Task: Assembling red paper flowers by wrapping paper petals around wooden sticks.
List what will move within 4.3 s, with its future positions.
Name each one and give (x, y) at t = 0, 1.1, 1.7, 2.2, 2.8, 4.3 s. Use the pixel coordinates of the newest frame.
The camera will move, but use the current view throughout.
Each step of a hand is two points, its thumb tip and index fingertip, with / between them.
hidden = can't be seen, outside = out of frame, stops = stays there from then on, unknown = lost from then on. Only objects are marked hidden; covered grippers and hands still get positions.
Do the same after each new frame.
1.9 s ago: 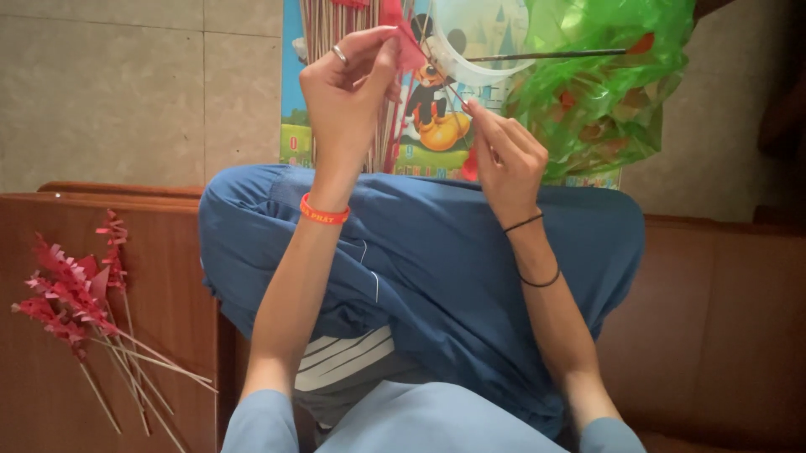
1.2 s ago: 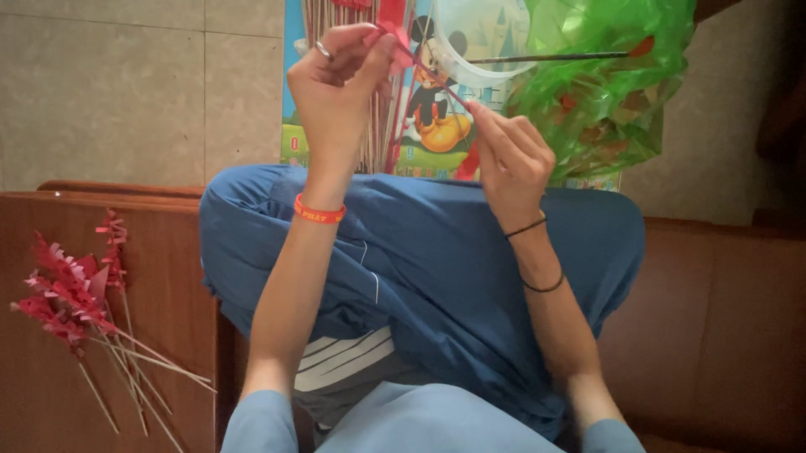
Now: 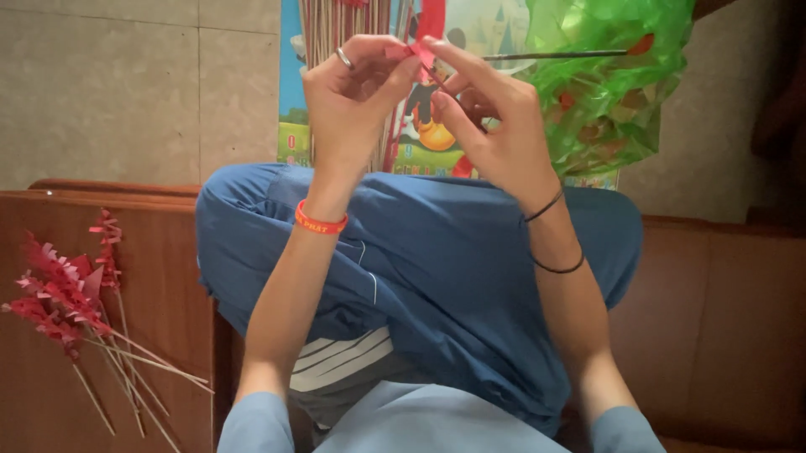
thin wooden stick: (456, 98) (475, 113) (473, 122) (483, 114) (478, 114) (474, 83)
fringed red paper strip: (424, 48) (412, 53) (411, 53) (413, 62) (408, 61) (405, 51)
left hand: (412, 66)/(405, 49) (412, 63)/(406, 22) (408, 57)/(411, 48) (403, 55)/(410, 45) (402, 60)/(400, 42) (415, 71)/(412, 44)
right hand: (438, 100)/(430, 43) (442, 80)/(423, 35) (443, 84)/(423, 48) (452, 78)/(440, 64) (441, 77)/(438, 61) (431, 56)/(429, 37)

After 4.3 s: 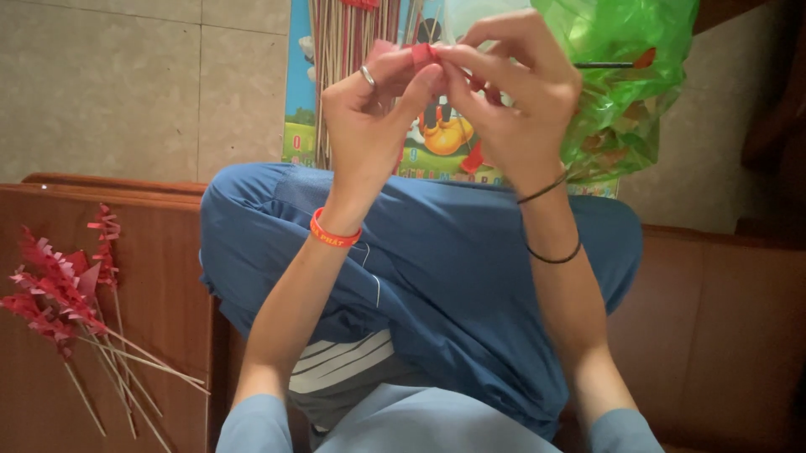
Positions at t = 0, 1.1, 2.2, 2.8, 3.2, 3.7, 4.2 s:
thin wooden stick: (489, 91) (466, 78) (473, 104) (485, 111) (493, 121) stops
fringed red paper strip: (422, 57) (385, 53) (401, 60) (406, 64) (410, 64) (418, 70) (421, 59)
left hand: (431, 77)/(429, 49) (383, 57)/(380, 38) (395, 62)/(388, 37) (390, 62)/(395, 32) (405, 69)/(409, 46) (413, 72)/(415, 49) (419, 84)/(414, 54)
right hand: (448, 63)/(448, 44) (402, 55)/(401, 39) (436, 80)/(436, 70) (440, 83)/(433, 56) (424, 70)/(429, 49) (433, 77)/(434, 62) (436, 62)/(442, 53)

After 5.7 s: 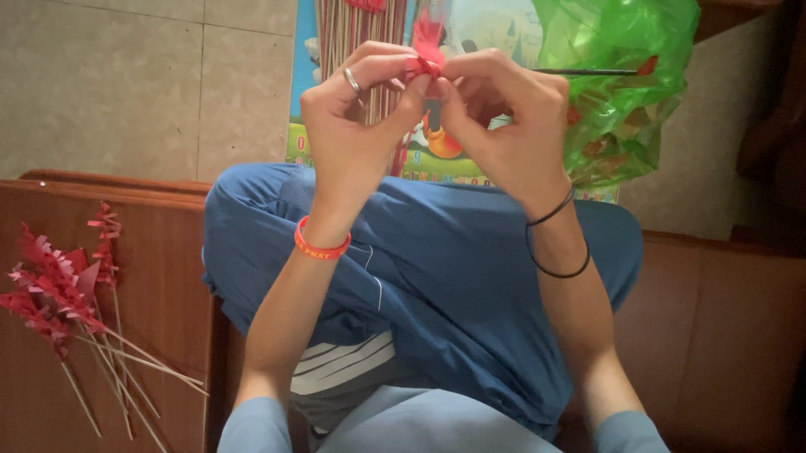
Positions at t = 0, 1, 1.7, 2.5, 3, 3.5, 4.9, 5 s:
thin wooden stick: (497, 121) (497, 123) (482, 129) (474, 137) (479, 138) (477, 136) (481, 144) (479, 148)
fringed red paper strip: (428, 58) (435, 49) (426, 47) (412, 89) (427, 84) (422, 77) (415, 86) (424, 86)
left hand: (423, 82)/(422, 64) (430, 86)/(429, 59) (414, 69)/(409, 55) (429, 105)/(408, 73) (440, 110)/(433, 89) (429, 94)/(426, 76) (434, 97)/(425, 85) (438, 98)/(430, 82)
right hand: (441, 84)/(442, 72) (448, 70)/(454, 54) (453, 90)/(447, 84) (459, 119)/(443, 117) (468, 104)/(460, 104) (462, 108)/(455, 100) (448, 85)/(444, 69) (449, 88)/(455, 75)

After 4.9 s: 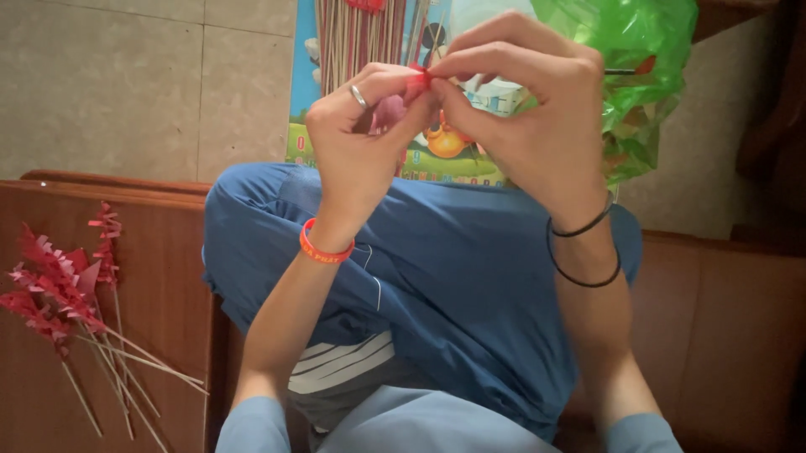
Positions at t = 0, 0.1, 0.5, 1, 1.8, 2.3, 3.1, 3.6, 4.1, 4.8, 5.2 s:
thin wooden stick: (479, 143) (477, 147) (474, 149) (475, 148) (470, 139) (471, 134) (467, 129) (467, 118) (477, 109) stops
fringed red paper strip: (413, 86) (421, 85) (445, 79) (435, 84) (430, 77) (425, 82) (419, 76) (420, 71) (414, 67) (418, 70) (426, 81)
left hand: (433, 97)/(423, 84) (436, 98)/(427, 81) (448, 107)/(443, 82) (456, 104)/(432, 47) (442, 96)/(432, 77) (441, 98)/(434, 75) (433, 94)/(424, 67) (425, 88)/(421, 61) (429, 85)/(420, 68) (419, 80)/(414, 51) (417, 86)/(422, 52)
right hand: (445, 84)/(441, 69) (447, 87)/(452, 74) (466, 76)/(472, 67) (454, 87)/(460, 74) (482, 124)/(461, 108) (466, 125)/(463, 116) (469, 124)/(449, 116) (463, 115)/(456, 105) (473, 109)/(469, 94) (467, 107)/(465, 92) (475, 106)/(474, 88)

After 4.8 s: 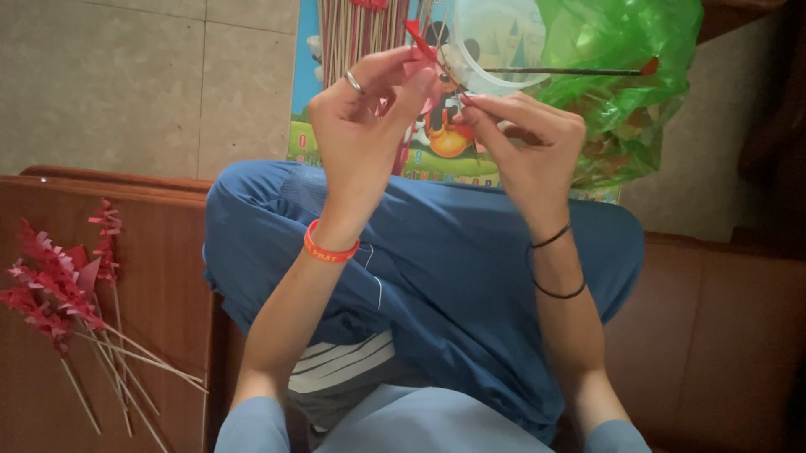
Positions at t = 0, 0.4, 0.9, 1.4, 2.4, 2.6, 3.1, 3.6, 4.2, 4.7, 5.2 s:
thin wooden stick: (480, 111) (484, 107) (484, 110) (482, 111) (477, 104) (477, 109) (493, 109) (475, 135) (477, 141) (481, 131) (485, 122)
fringed red paper strip: (423, 69) (431, 80) (426, 96) (418, 92) (395, 70) (398, 68) (417, 82) (430, 90) (432, 92) (428, 85) (423, 77)
left hand: (424, 79)/(420, 49) (422, 85)/(427, 50) (410, 88)/(427, 60) (401, 80)/(417, 53) (412, 79)/(406, 69) (413, 80)/(408, 68) (427, 95)/(431, 75) (446, 108)/(444, 89) (456, 107)/(445, 89) (443, 96)/(440, 82) (434, 96)/(437, 73)
right hand: (472, 106)/(470, 91) (480, 106)/(480, 88) (481, 108)/(481, 91) (477, 110)/(474, 93) (481, 105)/(483, 91) (476, 111)/(481, 97) (474, 88)/(475, 77) (448, 94)/(444, 63) (452, 94)/(451, 73) (478, 131)/(469, 115) (478, 122)/(480, 106)

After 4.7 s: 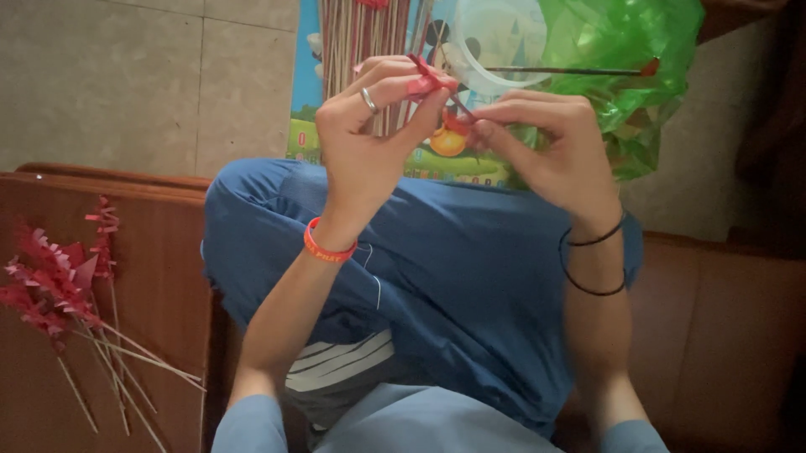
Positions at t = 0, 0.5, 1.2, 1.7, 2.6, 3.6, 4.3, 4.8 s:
thin wooden stick: (481, 130) (485, 121) (487, 118) (481, 121) (498, 125) (527, 108) (448, 106) (457, 128)
fringed red paper strip: (428, 83) (423, 75) (416, 77) (417, 60) (439, 71) (481, 95) (389, 78) (452, 72)
left hand: (443, 94)/(440, 80) (434, 94)/(437, 71) (436, 95)/(434, 72) (427, 92)/(430, 67) (440, 98)/(443, 80) (459, 108)/(463, 86) (458, 115)/(451, 95) (457, 116)/(456, 105)
right hand: (477, 130)/(468, 114) (478, 120)/(479, 105) (483, 119)/(489, 103) (479, 125)/(480, 107) (497, 129)/(486, 122) (496, 109)/(494, 100) (446, 136)/(460, 120) (492, 125)/(481, 104)

